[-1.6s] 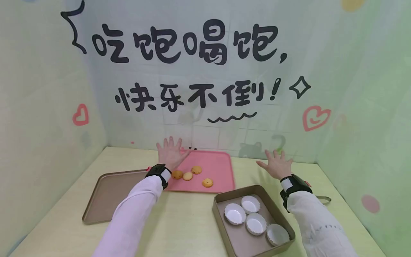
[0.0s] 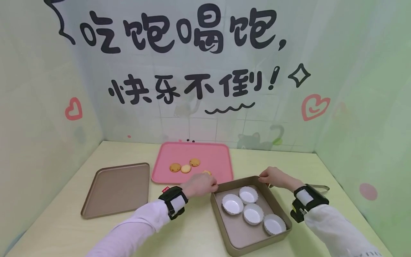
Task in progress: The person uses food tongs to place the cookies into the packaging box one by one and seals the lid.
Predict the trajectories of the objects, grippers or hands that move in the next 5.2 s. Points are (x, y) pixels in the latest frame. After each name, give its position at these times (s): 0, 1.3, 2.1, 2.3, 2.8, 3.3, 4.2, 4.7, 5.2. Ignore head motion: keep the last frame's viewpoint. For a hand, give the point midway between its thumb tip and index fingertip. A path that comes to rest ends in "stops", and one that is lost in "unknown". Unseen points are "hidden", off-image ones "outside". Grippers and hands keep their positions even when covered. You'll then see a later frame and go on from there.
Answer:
square brown metal box: (250, 216) (223, 216) (224, 217) (221, 216) (219, 215) stops
metal food tongs: (311, 188) (311, 188) (311, 188) (311, 188) (311, 188) (311, 188) (303, 187) (270, 164) (224, 163)
left hand: (210, 186) (195, 181) (191, 191) (189, 189) (188, 190) (188, 193) (186, 193) stops
right hand: (256, 180) (245, 187) (245, 188) (243, 188) (242, 184) (296, 179) (296, 188) (269, 169) (230, 168)

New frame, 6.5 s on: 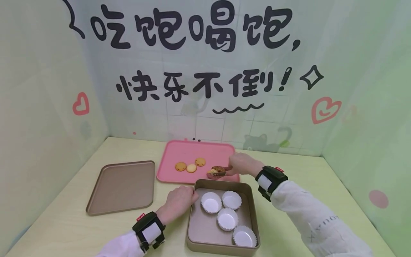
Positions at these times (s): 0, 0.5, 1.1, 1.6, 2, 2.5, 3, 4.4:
metal food tongs: (224, 171) (225, 170) (240, 161) (249, 188) (248, 195) (247, 195) (232, 169) (210, 161)
golden swirl cookie: (213, 172) (214, 171) (225, 160) (231, 187) (232, 195) (230, 203) stops
right hand: (226, 172) (227, 171) (243, 166) (256, 189) (254, 196) (254, 195) (236, 172) (212, 161)

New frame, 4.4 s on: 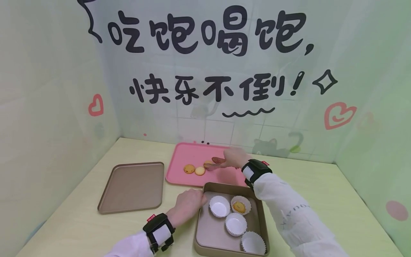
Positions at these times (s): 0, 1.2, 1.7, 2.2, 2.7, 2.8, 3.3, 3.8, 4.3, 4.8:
metal food tongs: (220, 163) (225, 160) (236, 177) (240, 202) (238, 203) (238, 203) (228, 166) (215, 165) (211, 167) (211, 167)
round chocolate chip cookie: (209, 163) (212, 159) (217, 174) (220, 202) (218, 207) stops
right hand: (221, 164) (228, 164) (242, 181) (247, 203) (243, 203) (243, 202) (233, 171) (218, 166) (212, 167) (212, 167)

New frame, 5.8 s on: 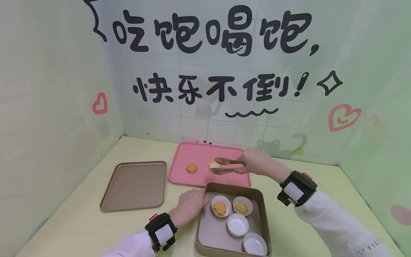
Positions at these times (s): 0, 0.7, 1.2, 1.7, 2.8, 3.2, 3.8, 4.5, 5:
metal food tongs: (231, 166) (255, 211) (255, 220) (234, 174) (203, 165) (203, 165) (208, 161) (242, 176) (267, 217)
pale round cookie: (215, 166) (235, 211) (237, 228) stops
round chocolate chip cookie: (191, 168) (191, 168) (191, 168) (191, 168) (191, 168) (192, 167) (197, 163) (222, 176) (246, 217)
right hand: (236, 168) (261, 209) (263, 217) (240, 177) (205, 166) (204, 165) (212, 164) (247, 180) (275, 217)

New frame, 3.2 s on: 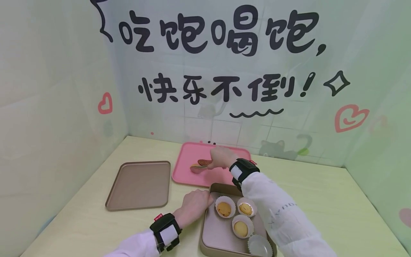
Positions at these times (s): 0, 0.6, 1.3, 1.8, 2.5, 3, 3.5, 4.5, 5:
metal food tongs: (207, 165) (212, 161) (247, 177) (273, 218) (279, 239) (291, 200) (300, 180) (292, 181) (291, 188)
round chocolate chip cookie: (196, 167) (201, 163) (226, 177) (251, 218) (259, 243) (258, 247) stops
right hand: (208, 165) (216, 164) (252, 181) (281, 219) (288, 233) (297, 205) (301, 186) (285, 184) (282, 189)

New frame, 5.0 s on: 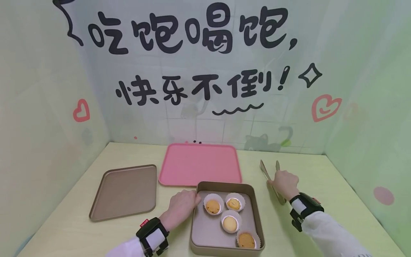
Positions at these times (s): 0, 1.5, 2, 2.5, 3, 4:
square brown metal lid: (125, 192) (125, 192) (125, 192) (125, 191) (125, 191) (210, 164)
left hand: (193, 196) (176, 188) (114, 197) (97, 208) (90, 207) (173, 181)
right hand: (267, 181) (251, 198) stops

